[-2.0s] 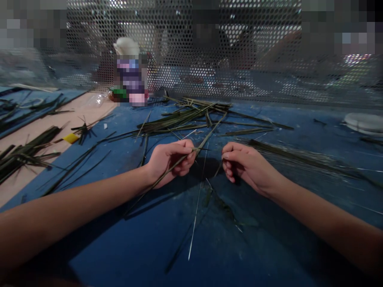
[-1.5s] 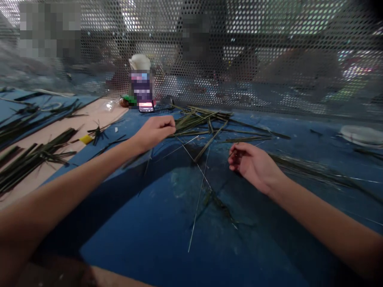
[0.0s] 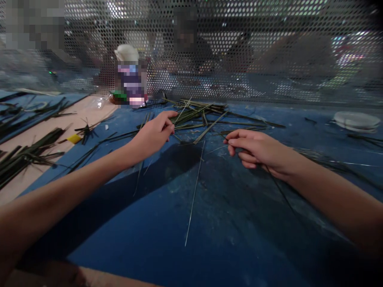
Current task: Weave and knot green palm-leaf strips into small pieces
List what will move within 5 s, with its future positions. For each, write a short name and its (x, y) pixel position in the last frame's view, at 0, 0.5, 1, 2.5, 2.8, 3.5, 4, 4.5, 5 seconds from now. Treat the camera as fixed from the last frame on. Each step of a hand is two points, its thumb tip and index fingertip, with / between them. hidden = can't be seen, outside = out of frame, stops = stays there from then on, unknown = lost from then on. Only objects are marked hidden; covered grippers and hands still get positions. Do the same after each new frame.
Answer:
narrow green palm-leaf strip: (263, 166) (259, 170) (243, 185) (221, 162) (221, 161) (222, 162) (225, 153) (210, 157) (217, 155)
thin pale leaf rib: (174, 126) (201, 165) (196, 176) (181, 185) (181, 183) (185, 169) (169, 167) (171, 170) (172, 166)
left hand: (175, 129)/(179, 117) (206, 167)/(207, 161) (204, 151)/(201, 154) (206, 156)/(202, 163) (206, 156)/(202, 164) (203, 152)/(200, 154) (196, 138)/(190, 142) (199, 141)/(197, 143) (207, 151)/(203, 154)
right hand: (227, 142)/(226, 143) (226, 137)/(225, 141) (207, 156)/(209, 162) (208, 152)/(207, 154) (208, 153)/(207, 154) (210, 150)/(210, 158) (214, 145)/(217, 150) (201, 163)/(204, 166) (212, 149)/(210, 154)

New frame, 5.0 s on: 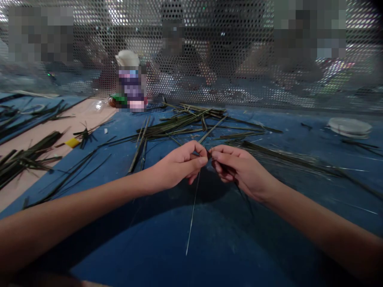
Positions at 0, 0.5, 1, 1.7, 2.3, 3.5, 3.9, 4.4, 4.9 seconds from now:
narrow green palm-leaf strip: (218, 162) (218, 162) (216, 158) (205, 154) (204, 155) (215, 158) (214, 150) stops
thin pale leaf rib: (175, 175) (175, 172) (175, 172) (175, 166) (173, 166) (179, 189) (183, 188) (184, 180) (180, 177)
left hand: (209, 158)/(204, 161) (207, 156)/(202, 160) (203, 151)/(200, 154) (200, 139)/(199, 145) (197, 139)/(194, 145) (205, 151)/(203, 160) (207, 158)/(205, 171) (208, 153)/(204, 155) (204, 147)/(203, 156)
right hand: (213, 155)/(211, 160) (212, 154)/(214, 162) (214, 148)/(210, 159) (204, 155)/(208, 173) (205, 166)/(205, 177) (208, 153)/(210, 156) (214, 149)/(215, 152) (210, 153)/(211, 156) (213, 152)/(213, 154)

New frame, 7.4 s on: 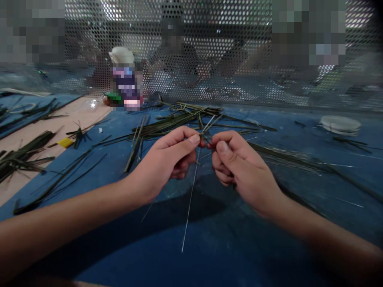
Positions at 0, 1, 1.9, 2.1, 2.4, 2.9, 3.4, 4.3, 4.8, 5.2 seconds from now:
narrow green palm-leaf strip: (211, 145) (212, 142) (223, 135) (239, 128) (231, 139) (230, 138) (212, 146) (218, 139) (215, 142) (217, 147)
thin pale leaf rib: (183, 161) (183, 147) (203, 154) (198, 171) (182, 199) (177, 193) (181, 176) (178, 142) (200, 152) (200, 156)
left hand: (201, 140)/(201, 147) (193, 132)/(191, 141) (215, 143)/(216, 155) (218, 147)/(219, 159) (218, 156)/(213, 170) (215, 153)/(212, 163) (205, 142)/(202, 153) (190, 130)/(189, 134) (211, 146)/(210, 158) (212, 151)/(214, 161)
right hand: (215, 144)/(211, 149) (214, 144)/(216, 146) (228, 136)/(226, 145) (240, 133)/(231, 137) (234, 140)/(228, 149) (229, 141)/(226, 150) (217, 146)/(217, 161) (219, 142)/(220, 145) (214, 142)/(218, 159) (216, 141)/(221, 157)

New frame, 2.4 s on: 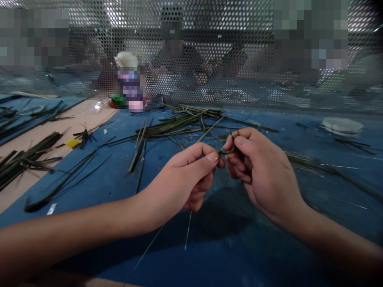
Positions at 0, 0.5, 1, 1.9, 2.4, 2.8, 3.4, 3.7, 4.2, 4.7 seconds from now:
narrow green palm-leaf strip: (232, 139) (231, 138) (214, 146) (219, 140) (216, 142) (219, 147) (246, 128) (226, 142) (202, 161) (208, 145)
thin pale leaf rib: (186, 195) (181, 189) (185, 174) (182, 142) (202, 151) (202, 155) (193, 182) (179, 200) (168, 169) (177, 155)
left hand: (220, 155)/(215, 168) (217, 152)/(214, 162) (208, 142)/(205, 152) (193, 131)/(192, 135) (213, 146)/(212, 157) (214, 150)/(216, 160) (220, 147)/(217, 162) (215, 160)/(210, 169) (189, 133)/(191, 138) (190, 138)/(190, 144)
right hand: (235, 140)/(229, 149) (230, 141)/(227, 149) (219, 146)/(218, 160) (220, 142)/(221, 145) (216, 142)/(220, 158) (218, 141)/(223, 156) (250, 126)/(236, 142) (225, 138)/(223, 155) (212, 155)/(215, 165) (215, 148)/(214, 153)

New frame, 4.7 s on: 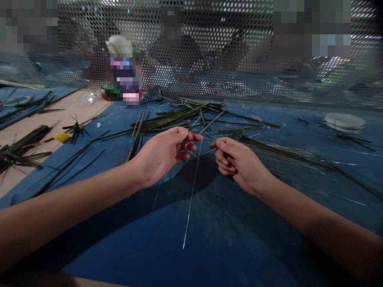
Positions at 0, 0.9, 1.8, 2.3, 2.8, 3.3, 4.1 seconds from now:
narrow green palm-leaf strip: (208, 140) (214, 156) (214, 155) (194, 154) (208, 154) (209, 154) (212, 151)
thin pale leaf rib: (175, 151) (196, 164) (183, 196) (165, 179) (173, 193) (184, 187) (190, 176)
left hand: (189, 132)/(189, 139) (208, 164)/(208, 169) (210, 160)/(207, 169) (184, 133)/(185, 139) (202, 155)/(198, 163) (203, 158)/(200, 166) (207, 155)/(204, 164)
right hand: (215, 143)/(215, 149) (210, 146)/(215, 156) (212, 151)/(217, 164) (202, 161)/(205, 176) (208, 156)/(207, 155) (209, 156)/(210, 158) (214, 149)/(218, 151)

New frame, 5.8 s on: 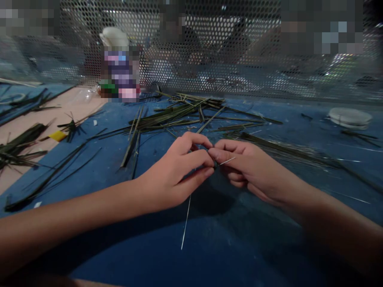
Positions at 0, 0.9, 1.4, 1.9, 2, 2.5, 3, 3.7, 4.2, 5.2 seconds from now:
narrow green palm-leaf strip: (214, 158) (219, 145) (201, 151) (206, 135) (213, 137) (221, 149) (231, 127) (224, 136) (222, 149) (218, 142)
thin pale leaf rib: (206, 169) (194, 181) (180, 152) (179, 152) (179, 152) (192, 177) (199, 162) (195, 173) (190, 154) (193, 165)
left hand: (211, 170)/(212, 174) (211, 161)/(210, 175) (190, 136)/(193, 145) (187, 133)/(191, 139) (189, 134)/(191, 141) (214, 154)/(216, 168) (215, 145)/(218, 162) (207, 157)/(197, 172) (198, 143)/(198, 155) (210, 145)/(207, 160)
right hand: (211, 151)/(217, 161) (222, 145)/(222, 165) (207, 159)/(212, 180) (219, 144)/(212, 156) (225, 137)/(218, 146) (215, 138)/(223, 158) (233, 122)/(229, 144) (227, 137)/(220, 157) (231, 133)/(219, 163) (222, 144)/(224, 149)

